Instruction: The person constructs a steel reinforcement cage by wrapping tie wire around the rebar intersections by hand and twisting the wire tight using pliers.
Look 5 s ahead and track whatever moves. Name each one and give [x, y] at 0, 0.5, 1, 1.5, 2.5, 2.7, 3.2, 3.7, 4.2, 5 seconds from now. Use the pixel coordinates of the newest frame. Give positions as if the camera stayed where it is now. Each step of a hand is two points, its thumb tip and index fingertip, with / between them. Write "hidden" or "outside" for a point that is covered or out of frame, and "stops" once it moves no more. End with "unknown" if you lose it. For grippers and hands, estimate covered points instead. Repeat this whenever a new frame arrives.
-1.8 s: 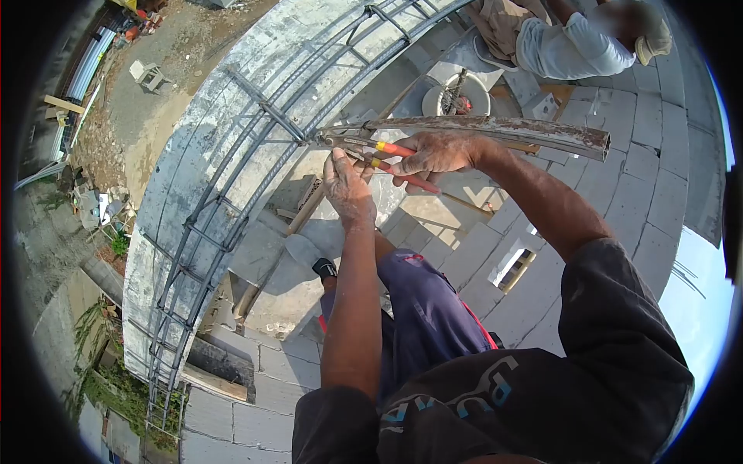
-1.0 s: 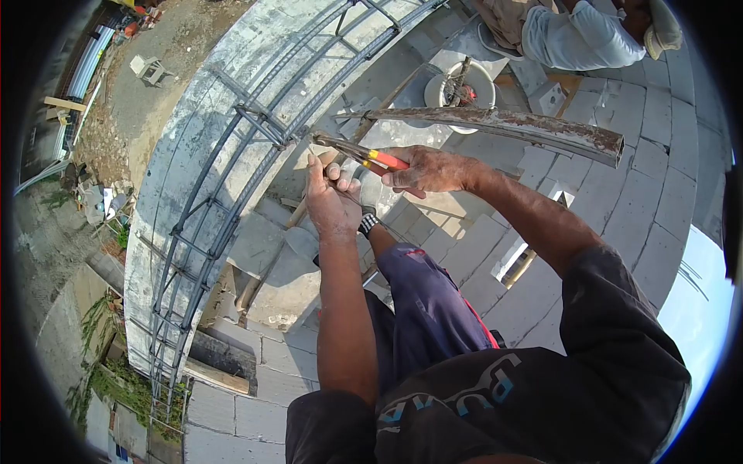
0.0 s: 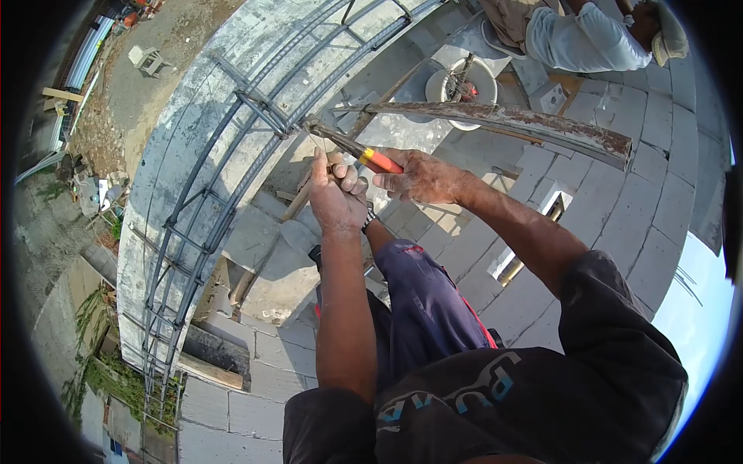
pliers with red and yellow handles: [363, 155] [366, 155] [366, 149] [366, 153] [367, 147] [367, 150] [373, 139] [370, 145] [443, 196] [405, 189]
thin tie wire: [319, 147] [321, 144] [319, 147] [327, 141] [318, 147] [316, 148] [324, 143] [296, 156] [359, 141] [362, 162]
left hand: [312, 152]/[332, 160] [315, 149]/[334, 159] [311, 150]/[327, 161] [320, 144]/[334, 155] [311, 150]/[331, 157] [308, 153]/[328, 161] [317, 147]/[336, 164] [288, 158]/[310, 153] [354, 136]/[363, 135] [342, 158]/[351, 150]
right hand: [372, 180]/[372, 170] [362, 175]/[388, 179] [376, 172]/[382, 170] [367, 172]/[375, 161] [376, 169]/[373, 156] [374, 171]/[370, 157] [368, 150]/[393, 150] [390, 167]/[389, 155] [424, 208]/[420, 189] [389, 201]/[393, 196]

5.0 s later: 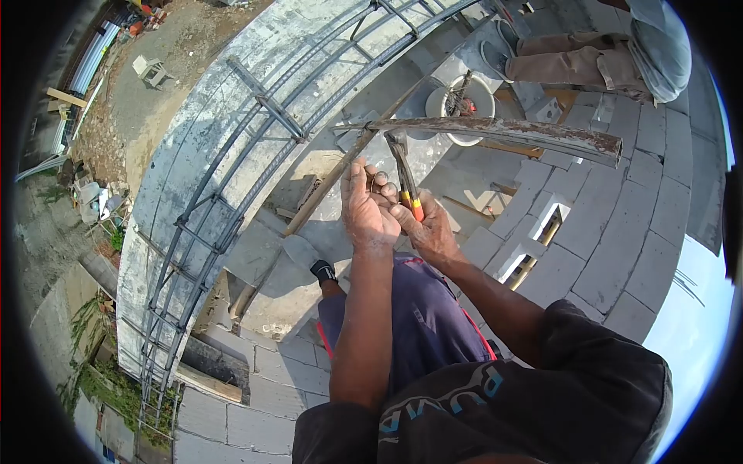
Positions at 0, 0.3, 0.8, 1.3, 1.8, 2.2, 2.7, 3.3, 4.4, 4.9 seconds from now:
pliers with red and yellow handles: [410, 197] [412, 191] [429, 202] [408, 169] outside [290, 5] [295, 8] [292, 22] [277, 31] [274, 29]
thin tie wire: [369, 172] [372, 178] [374, 184] [341, 161] [254, 21] [285, 53] [296, 50] [296, 61] [282, 68] [278, 69]
left hand: [351, 167]/[359, 160] [344, 155]/[349, 147] [330, 162]/[346, 160] [292, 164]/[298, 159] [192, 116]/[195, 111] [210, 130]/[207, 130] [313, 234]/[308, 226] [272, 180]/[261, 166] [281, 141]/[269, 140] [280, 136]/[273, 139]
right hand: [395, 209]/[398, 205] [392, 206]/[394, 207] [409, 214]/[413, 208] [388, 176]/[389, 180] [357, 8]/outside [317, 23]/[322, 12] [322, 23]/[325, 15] [311, 39]/[311, 32] [296, 53]/[285, 47] [299, 49]/[292, 44]

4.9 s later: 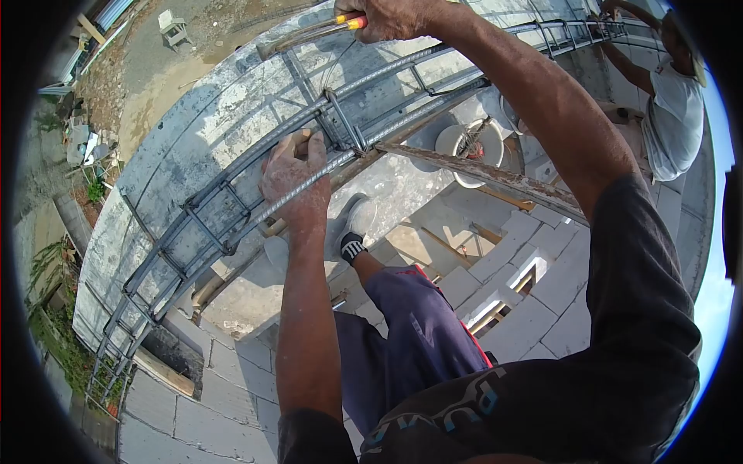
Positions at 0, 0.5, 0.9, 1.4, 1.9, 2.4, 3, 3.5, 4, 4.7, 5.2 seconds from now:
pliers with red and yellow handles: [342, 22] [340, 44] [334, 45] [325, 48] [318, 44] [322, 53] [315, 47] [278, 44] [319, 41] [374, 42] [362, 45]
thin tie wire: [334, 65] [337, 80] [332, 86] [319, 89] [317, 92] [315, 91] [310, 86] [303, 82] [351, 31] [323, 53] [320, 51]
left hand: [316, 137]/[305, 137] [317, 143]/[301, 135] [307, 141]/[302, 139] [310, 148]/[300, 143] [323, 119]/[314, 120] [333, 111]/[317, 113] [328, 105]/[306, 94] [329, 108]/[311, 103] [328, 107]/[316, 98] [315, 116]/[307, 90] [312, 117]/[310, 80]
right hand: [361, 52]/[354, 44] [353, 63]/[346, 54] [342, 60]/[340, 55] [341, 68]/[337, 64] [355, 84]/[348, 81] [359, 90]/[351, 85] [351, 88]/[334, 82] [318, 69]/[301, 65] [436, 5]/outside [422, 30]/[384, 37] [397, 20]/[361, 35]

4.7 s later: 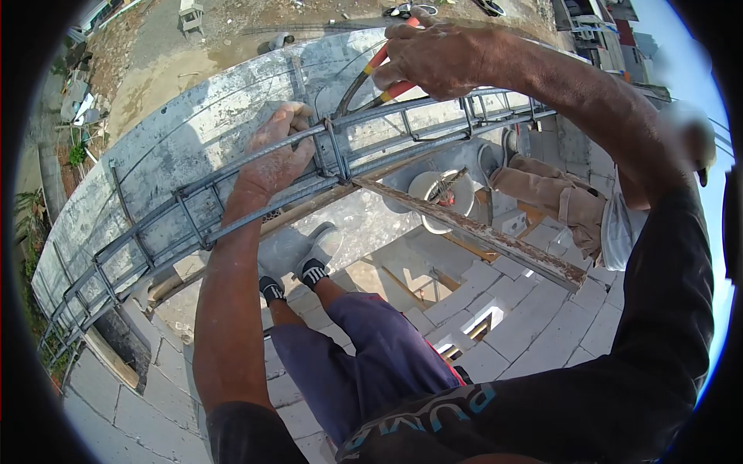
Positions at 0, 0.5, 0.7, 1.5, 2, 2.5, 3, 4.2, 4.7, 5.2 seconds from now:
right hand: [421, 80]/[385, 80] [401, 68]/[367, 75] [397, 71]/[365, 68] [481, 69]/[460, 55] [400, 81]/[396, 56] [391, 87]/[404, 55] [394, 81]/[364, 42] [396, 82]/[369, 51] [411, 86]/[403, 74] [414, 90]/[411, 69]

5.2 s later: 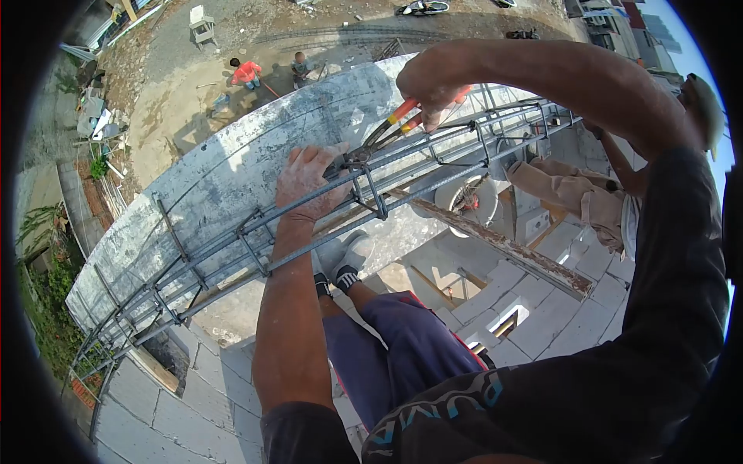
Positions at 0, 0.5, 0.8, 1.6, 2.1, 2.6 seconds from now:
right hand: [437, 128]/[433, 105] [439, 124]/[417, 103] [420, 110]/[410, 91] [438, 108]/[411, 90] [437, 120]/[421, 102] [436, 136]/[442, 114]

